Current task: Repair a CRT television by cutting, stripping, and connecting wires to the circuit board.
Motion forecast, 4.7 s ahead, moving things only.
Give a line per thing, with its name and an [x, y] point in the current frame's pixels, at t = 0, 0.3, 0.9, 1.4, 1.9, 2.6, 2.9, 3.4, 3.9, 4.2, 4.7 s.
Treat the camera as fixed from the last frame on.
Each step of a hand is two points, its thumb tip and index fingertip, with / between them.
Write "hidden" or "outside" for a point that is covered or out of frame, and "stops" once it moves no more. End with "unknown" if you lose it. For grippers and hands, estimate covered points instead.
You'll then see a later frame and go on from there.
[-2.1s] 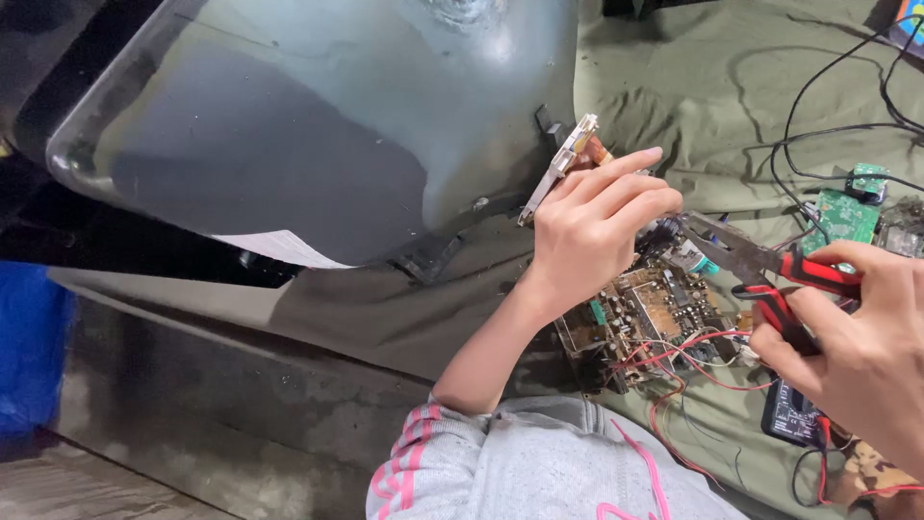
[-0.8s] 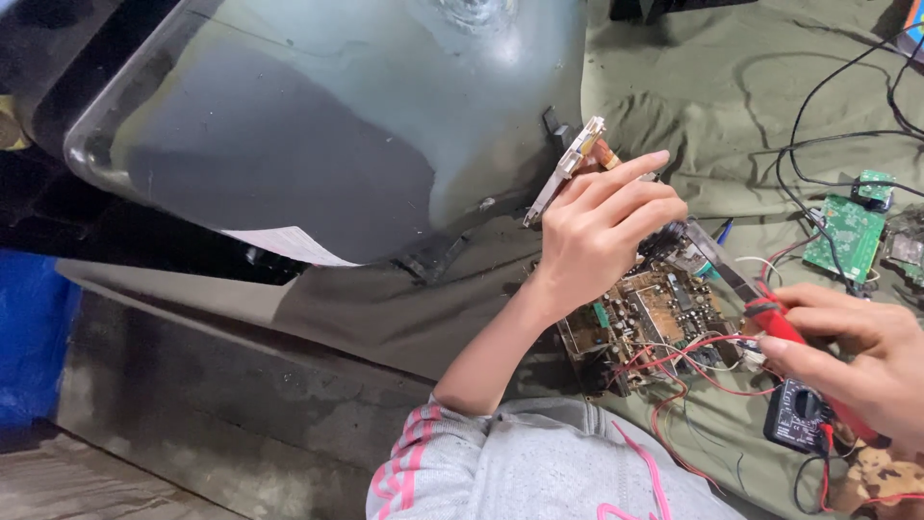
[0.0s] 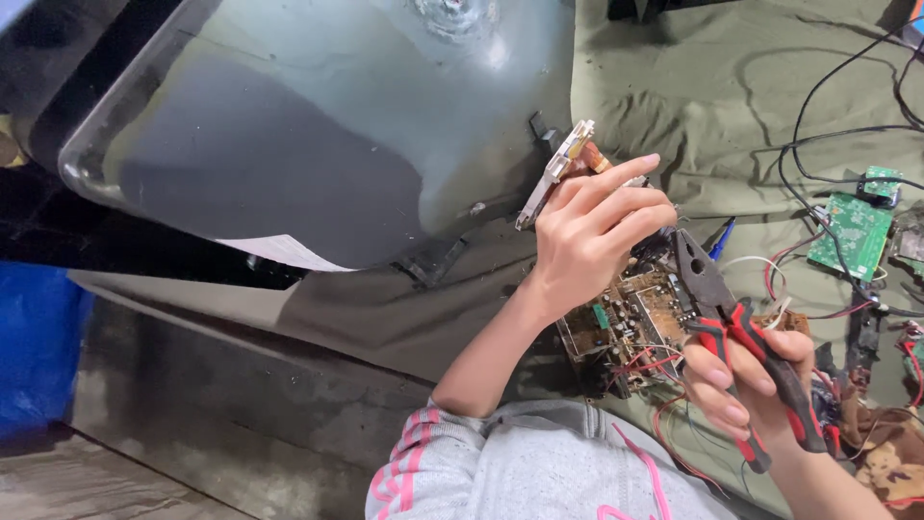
red and black pliers: [726, 329] [718, 332] [746, 350] [780, 266] [733, 269] [695, 288] [727, 262] [764, 180] [770, 289] stops
left hand: [639, 203]/[669, 219] [640, 205]/[669, 223] [630, 206]/[674, 225] [611, 229]/[664, 216] [596, 217]/[643, 216] [585, 229]/[641, 215] [602, 210]/[643, 218] [631, 206]/[659, 212] [633, 200]/[672, 214] [640, 195]/[677, 216] [620, 187]/[661, 215]
right hand: [772, 339]/[769, 393] [750, 333]/[755, 387] [774, 390]/[742, 399] [724, 226]/[729, 220] [668, 228]/[681, 225] [686, 219]/[722, 259] [722, 220]/[726, 256] [708, 215]/[700, 232] [745, 319]/[740, 317] [727, 325]/[781, 343] [742, 321]/[777, 310]

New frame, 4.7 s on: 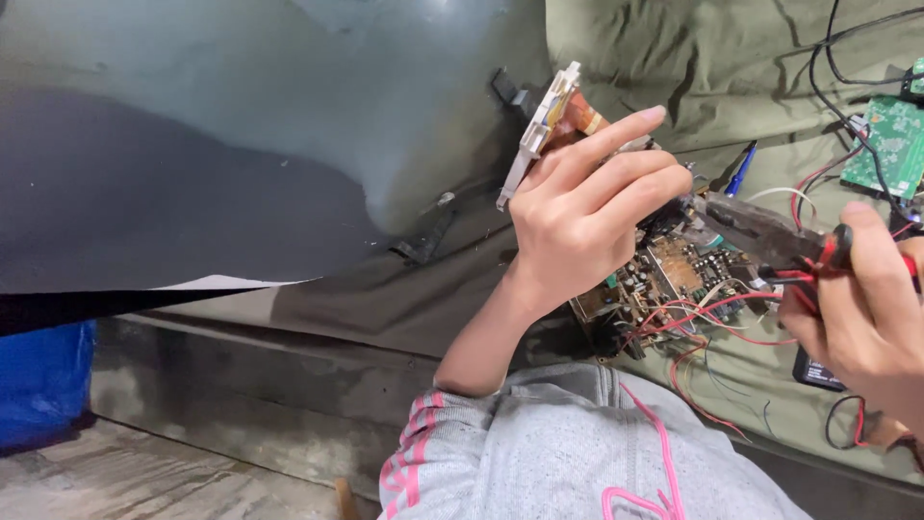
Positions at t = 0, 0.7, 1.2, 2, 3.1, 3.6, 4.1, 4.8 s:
left hand: [621, 160]/[678, 188] [615, 172]/[658, 191] [618, 170]/[658, 191] [618, 173]/[660, 191] stops
right hand: [779, 291]/[822, 272] [775, 277]/[840, 280] [790, 307]/[812, 301] [793, 292]/[852, 315] [800, 288]/[841, 298] [797, 285]/[851, 309] [804, 282]/[835, 285] [789, 288]/[847, 306]

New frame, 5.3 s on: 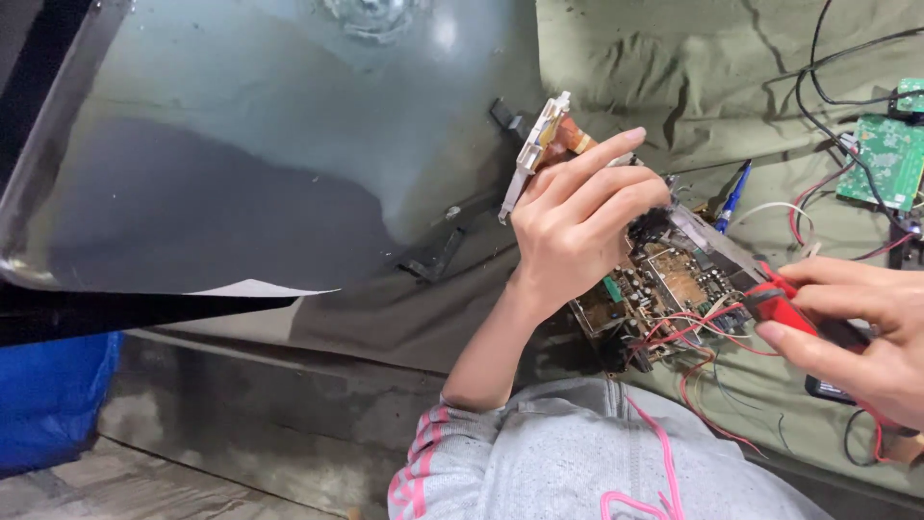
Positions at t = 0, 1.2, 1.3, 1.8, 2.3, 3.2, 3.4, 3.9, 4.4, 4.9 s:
red and black pliers: [770, 293] [750, 317] [746, 313] [766, 347] [814, 368] [722, 285] [724, 281] [718, 286] stops
left hand: [614, 174]/[662, 202] [676, 184]/[715, 213] [674, 189]/[714, 212] [671, 197]/[718, 227] [732, 200]/[735, 209] [684, 165]/[694, 170] [682, 165]/[695, 169] [667, 175]/[678, 173] stops
right hand: [765, 328]/[787, 338] [790, 315]/[795, 372] [775, 314]/[786, 373] [797, 346]/[809, 409] [858, 392]/[852, 435] [726, 322]/[712, 348] [730, 318]/[711, 344] [724, 325]/[705, 346] [709, 322]/[698, 347] [720, 319]/[699, 340]

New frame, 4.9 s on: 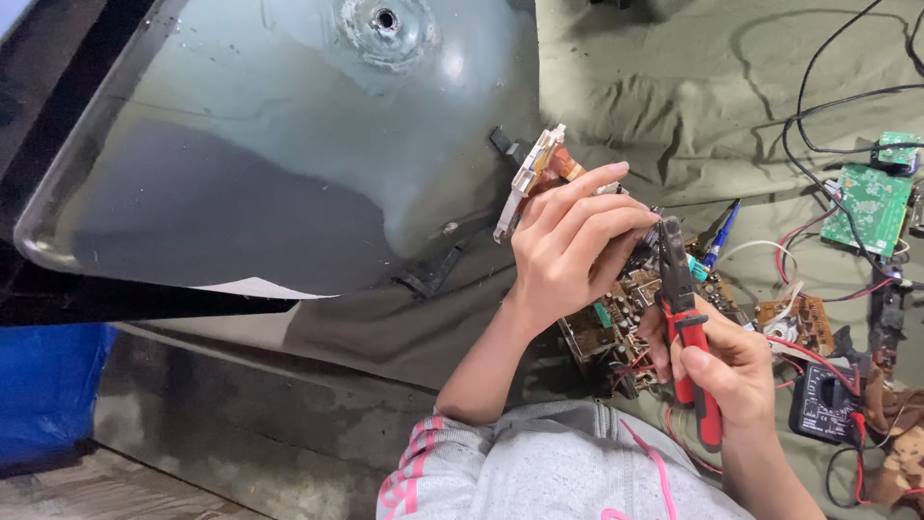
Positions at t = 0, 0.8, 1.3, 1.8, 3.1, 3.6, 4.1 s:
red and black pliers: [686, 321] [742, 297] [752, 273] [752, 273] [751, 325] [835, 395] [794, 395]
left hand: [639, 220]/[651, 217] [635, 216]/[646, 217] [623, 221]/[635, 228] [606, 222]/[632, 228] [595, 226]/[642, 238] [655, 252]/[663, 241] [564, 312]/[593, 316]
right hand: [688, 351]/[671, 371] [709, 322]/[728, 322] [739, 291]/[772, 290] [745, 289]/[778, 283] [783, 345]/[801, 390] [875, 413]/[879, 466] [821, 412]/[815, 448]

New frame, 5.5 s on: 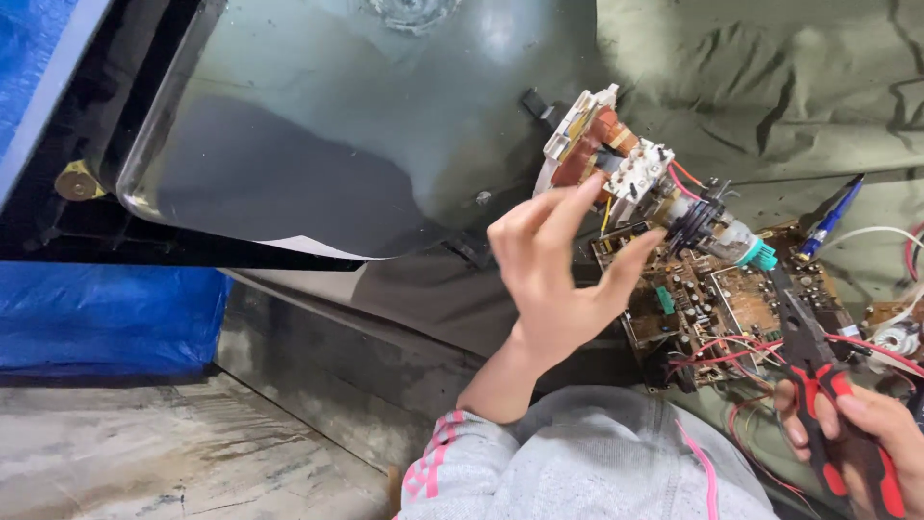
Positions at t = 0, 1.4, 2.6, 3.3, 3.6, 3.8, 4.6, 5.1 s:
red and black pliers: [819, 378] [877, 454] outside stops
short red yoke wire: [684, 176] [684, 176] hidden hidden hidden [713, 184] [709, 179] [713, 172]
left hand: [659, 231]/[594, 187] [688, 295]/[714, 281] [870, 240]/[840, 198] [808, 201]/[768, 192] [752, 195]/[754, 182] [731, 207]/[739, 184] [684, 196]/[707, 171] [688, 187]/[713, 167]
right hand: [843, 400]/[833, 433] [895, 481]/[888, 483] outside [920, 293]/outside [879, 234]/[884, 220] [765, 222]/[776, 199] [734, 191]/[733, 196] [737, 187]/[741, 189]

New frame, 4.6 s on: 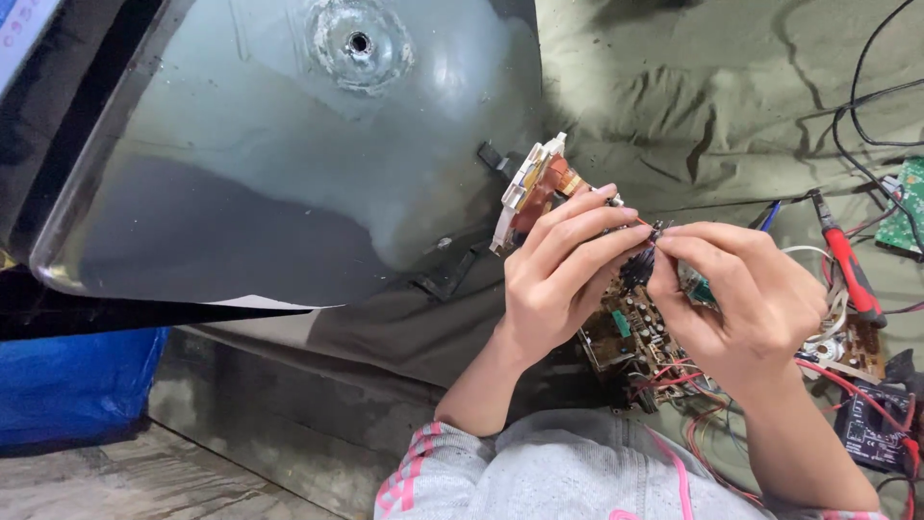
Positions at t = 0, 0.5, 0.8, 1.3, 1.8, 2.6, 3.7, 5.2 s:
left hand: [622, 249]/[641, 226] [625, 240]/[646, 221] [627, 250]/[633, 228] [565, 283]/[543, 264] [578, 270]/[599, 252] [661, 244]/[657, 227] [607, 303]/[578, 284] [633, 292]/[635, 263]
right hand: [666, 240]/[666, 244] [669, 236]/[673, 238] [662, 238]/[664, 242] [677, 233]/[680, 245] [689, 249]/[686, 256] [772, 316]/[765, 316] [723, 340]/[728, 342] [648, 285]/[647, 289]

